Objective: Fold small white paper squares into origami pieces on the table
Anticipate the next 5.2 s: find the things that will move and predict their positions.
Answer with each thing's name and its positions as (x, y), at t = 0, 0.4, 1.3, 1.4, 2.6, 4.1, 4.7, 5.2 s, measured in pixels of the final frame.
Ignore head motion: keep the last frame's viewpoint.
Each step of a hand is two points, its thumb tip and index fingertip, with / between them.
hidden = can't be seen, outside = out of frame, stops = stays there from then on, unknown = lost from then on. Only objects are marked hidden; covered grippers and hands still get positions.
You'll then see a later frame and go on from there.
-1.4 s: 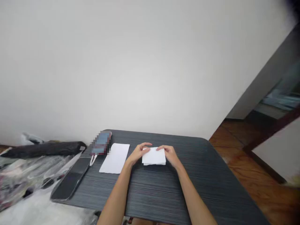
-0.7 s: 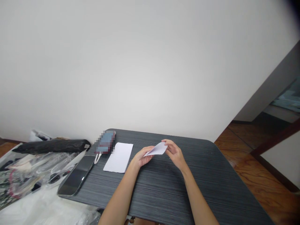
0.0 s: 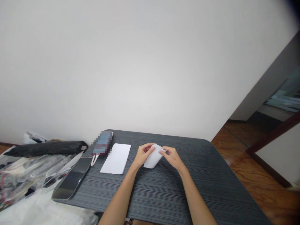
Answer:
folded white paper: (154, 156) (154, 156) (156, 158) (155, 157) (151, 153) (151, 160) (159, 161) (160, 148)
left hand: (154, 148)/(155, 145) (154, 147)/(154, 148) (154, 147)/(155, 147) (153, 147)/(154, 146) (147, 143)/(147, 143) (157, 154)/(156, 156) (156, 155)/(158, 155) (155, 146)/(156, 147)
right hand: (160, 151)/(159, 154) (158, 149)/(157, 150) (159, 149)/(158, 146) (159, 149)/(159, 144) (155, 156)/(155, 158) (156, 156)/(158, 163) (163, 156)/(164, 159) (163, 148)/(161, 145)

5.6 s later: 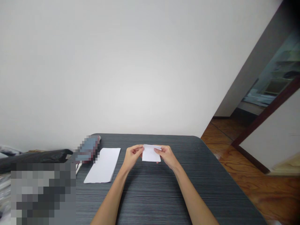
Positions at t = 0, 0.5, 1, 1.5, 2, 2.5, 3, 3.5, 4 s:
folded white paper: (151, 153) (151, 154) (152, 157) (156, 153) (156, 153) (156, 154) (157, 155) (158, 157) (158, 157)
left hand: (144, 149)/(145, 147) (146, 148)/(149, 148) (148, 153)/(151, 151) (151, 154)/(151, 148) (151, 151)/(153, 152) (151, 152)/(153, 152) (151, 151)/(153, 154) stops

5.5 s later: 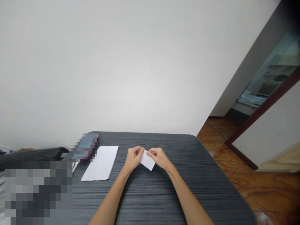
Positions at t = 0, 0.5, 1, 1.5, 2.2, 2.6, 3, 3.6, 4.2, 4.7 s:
folded white paper: (148, 160) (143, 150) (151, 151) (152, 153) (152, 150) (152, 150) (153, 151) (154, 152) (152, 150) (152, 149)
left hand: (145, 149)/(145, 154) (136, 144)/(137, 147) (144, 147)/(148, 142) (148, 152)/(149, 149) (146, 151)/(147, 150) (147, 151)/(149, 150) (147, 150)/(148, 147) (148, 152)/(149, 148) (147, 150)/(146, 145) (145, 149)/(147, 147)
right hand: (147, 153)/(146, 157) (156, 145)/(153, 147) (154, 145)/(151, 148) (155, 145)/(152, 147) (151, 148)/(152, 147) (153, 147)/(152, 148) (153, 146)/(153, 147) (152, 148)/(156, 145) (149, 150)/(156, 138) (155, 148)/(152, 142)

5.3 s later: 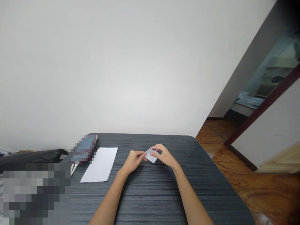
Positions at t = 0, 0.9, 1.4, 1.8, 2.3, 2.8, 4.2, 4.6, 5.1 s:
left hand: (147, 154)/(149, 159) (146, 152)/(148, 155) (147, 153)/(148, 157) (146, 153)/(149, 156) (147, 154)/(151, 154) (147, 153)/(148, 159) (147, 155)/(149, 160) (143, 151)/(146, 147) (144, 150)/(145, 149)

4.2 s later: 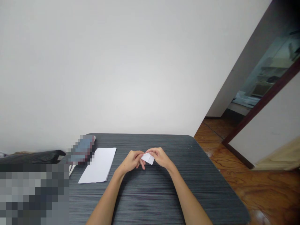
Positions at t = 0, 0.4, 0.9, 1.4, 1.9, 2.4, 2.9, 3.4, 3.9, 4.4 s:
left hand: (145, 154)/(147, 160) (142, 151)/(145, 147) (142, 150)/(143, 149) (144, 153)/(142, 151) (148, 170)/(148, 160) (149, 165)/(148, 161) (146, 168)/(148, 167) (148, 169)/(151, 167) (141, 164)/(142, 166) (137, 161)/(137, 161)
right hand: (149, 153)/(145, 155) (150, 148)/(148, 148) (147, 151)/(146, 149) (148, 155)/(147, 153) (149, 161)/(146, 160) (150, 165)/(147, 162) (151, 168)/(147, 166) (152, 167)/(147, 167) (153, 162)/(154, 164) (153, 160)/(153, 160)

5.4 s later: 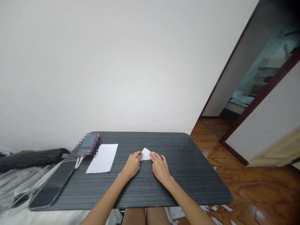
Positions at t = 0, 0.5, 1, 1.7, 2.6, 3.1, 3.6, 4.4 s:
folded white paper: (146, 155) (149, 160) (150, 159) (148, 157) (148, 155) (148, 155) (150, 156) (147, 152)
left hand: (138, 161)/(145, 156) (150, 156)/(146, 152) (148, 158)/(147, 152) (144, 157)/(148, 158) (142, 155)/(144, 153) (144, 163)/(149, 161) (142, 161)/(143, 164) (143, 155)/(145, 151)
right hand: (154, 163)/(149, 155) (155, 157)/(153, 156) (161, 153)/(157, 152) (154, 156)/(152, 159) (154, 157)/(152, 153) (154, 165)/(148, 158) (164, 165)/(158, 159) (148, 154)/(148, 151)

